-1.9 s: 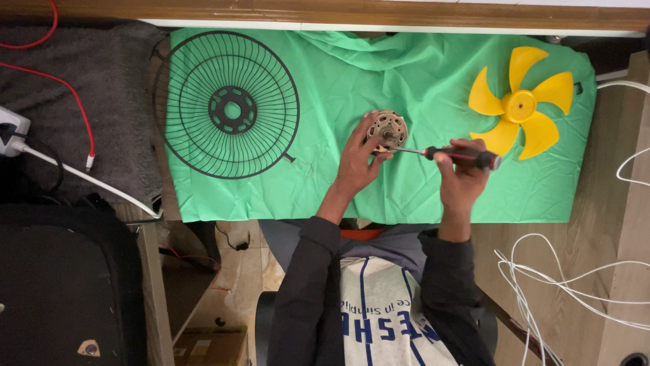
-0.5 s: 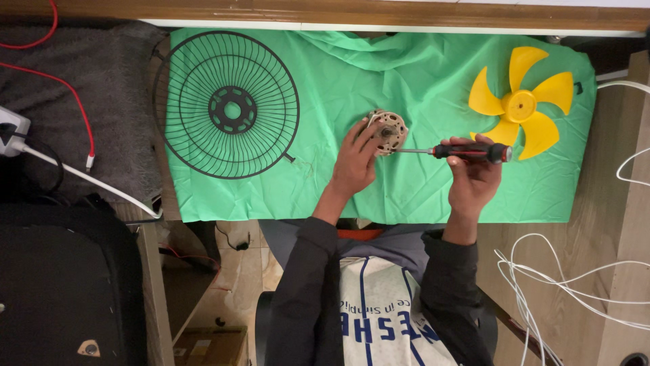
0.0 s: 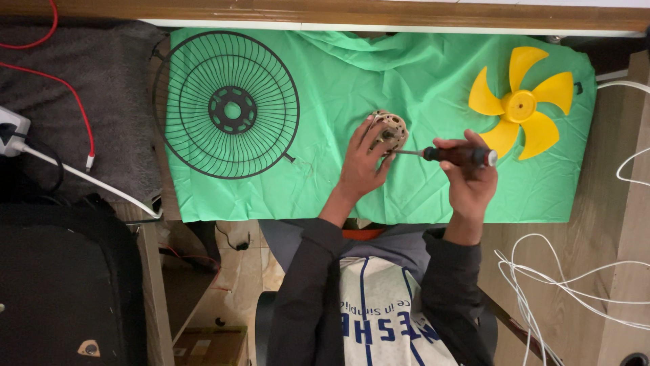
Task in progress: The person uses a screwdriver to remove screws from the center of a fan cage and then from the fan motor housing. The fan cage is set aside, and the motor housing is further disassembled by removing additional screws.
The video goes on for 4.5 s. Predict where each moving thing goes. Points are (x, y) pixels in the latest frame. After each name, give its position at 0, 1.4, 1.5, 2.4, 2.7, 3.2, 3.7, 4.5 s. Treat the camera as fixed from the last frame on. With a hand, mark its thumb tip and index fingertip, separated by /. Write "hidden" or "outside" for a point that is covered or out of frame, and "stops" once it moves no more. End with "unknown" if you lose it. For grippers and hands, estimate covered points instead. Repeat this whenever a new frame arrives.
red and black handled screwdriver: (445, 155) (445, 153) (444, 153) (445, 146) (445, 144) (450, 148) (479, 141) (479, 147)
left hand: (391, 155)/(392, 144) (390, 155)/(389, 147) (391, 156)/(389, 147) (390, 156)/(388, 149) (389, 157)/(388, 148) (390, 157)/(388, 148) (390, 157)/(393, 147) (397, 160)/(386, 156)
right hand: (441, 164)/(468, 134) (439, 164)/(462, 137) (430, 159)/(454, 140) (436, 153)/(459, 129) (433, 159)/(448, 130) (435, 156)/(458, 129) (473, 144)/(493, 133) (473, 148)/(490, 138)

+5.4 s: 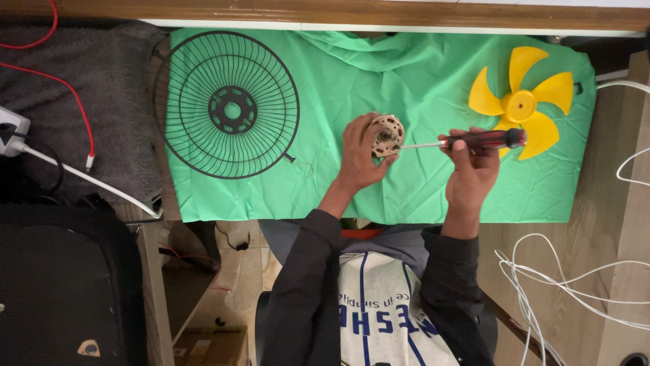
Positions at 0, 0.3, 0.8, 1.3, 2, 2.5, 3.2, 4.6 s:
red and black handled screwdriver: (464, 142) (454, 146) (440, 161) (438, 154) (441, 161) (433, 159) (447, 155) (454, 143)
left hand: (399, 155)/(383, 125) (394, 158)/(383, 134) (396, 157)/(385, 135) (388, 159)/(385, 143) (384, 158)/(385, 143) (379, 158)/(385, 144) (390, 159)/(386, 149) (388, 158)/(385, 150)
right hand: (458, 144)/(474, 130) (445, 150)/(464, 133) (427, 167)/(441, 150) (423, 158)/(441, 146) (429, 165)/(450, 148) (419, 164)/(440, 149) (443, 168)/(476, 135) (455, 145)/(476, 132)

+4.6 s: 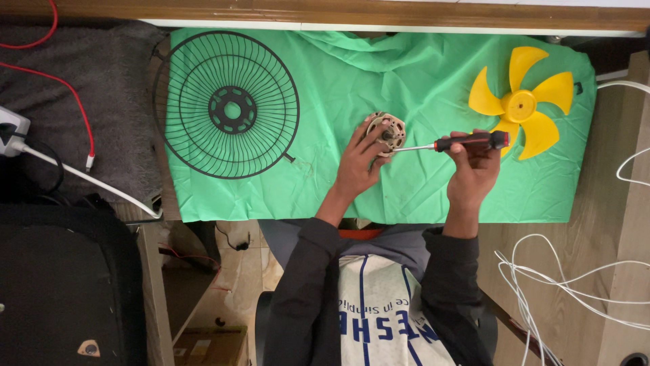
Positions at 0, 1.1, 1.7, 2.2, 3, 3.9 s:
left hand: (388, 158)/(385, 150) (390, 158)/(381, 138) (393, 161)/(378, 141) stops
right hand: (455, 145)/(477, 132) (450, 150)/(474, 133) (446, 149)/(469, 135) (444, 146)/(469, 134) (444, 154)/(469, 131) (442, 148)/(464, 136)

